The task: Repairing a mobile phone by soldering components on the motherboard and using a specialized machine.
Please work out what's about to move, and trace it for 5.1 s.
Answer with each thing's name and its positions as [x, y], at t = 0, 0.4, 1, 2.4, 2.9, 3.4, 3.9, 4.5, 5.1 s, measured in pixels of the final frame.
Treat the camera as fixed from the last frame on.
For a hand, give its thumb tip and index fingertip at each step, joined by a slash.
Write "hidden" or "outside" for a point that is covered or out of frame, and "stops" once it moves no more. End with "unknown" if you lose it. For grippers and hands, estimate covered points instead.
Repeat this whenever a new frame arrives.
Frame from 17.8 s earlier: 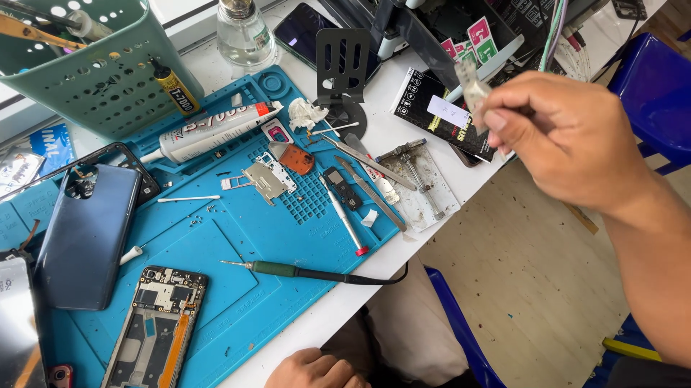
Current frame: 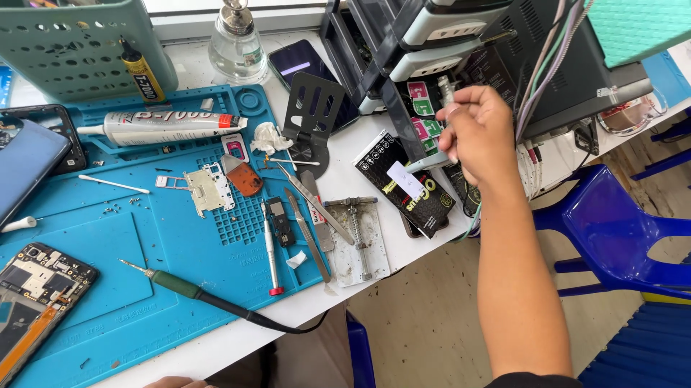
small tape-wrapped metal tool: [447, 99] [439, 150] [433, 241] [409, 264] [355, 298] [313, 314] [369, 300] [414, 294] [416, 298]
white B-7000 glue tube: [167, 127] [167, 127] [167, 127] [167, 127] [167, 127] [167, 127] [167, 127] [189, 103] [174, 58]
right hand: [451, 110]/[453, 102] [444, 162]/[441, 143] [443, 259]/[434, 222] [420, 279]/[411, 236] [362, 317]/[355, 275] [322, 331]/[311, 295] [378, 312]/[367, 277] [422, 311]/[414, 282] [425, 317]/[418, 288]

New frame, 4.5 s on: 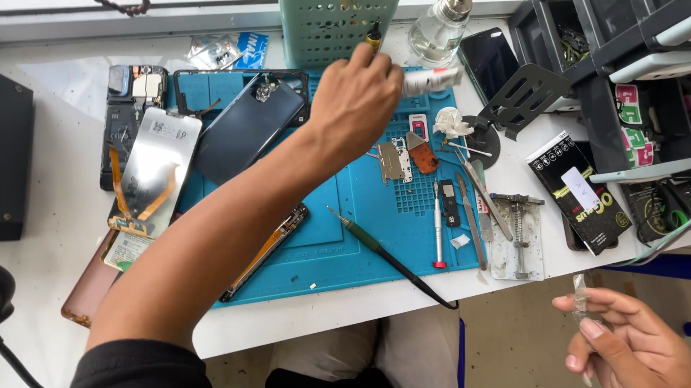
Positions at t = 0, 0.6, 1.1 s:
white B-7000 glue tube: [402, 84] [420, 43] [406, 85]
left hand: [391, 94]/[386, 79] [394, 71]/[395, 32] [381, 87]/[384, 82]

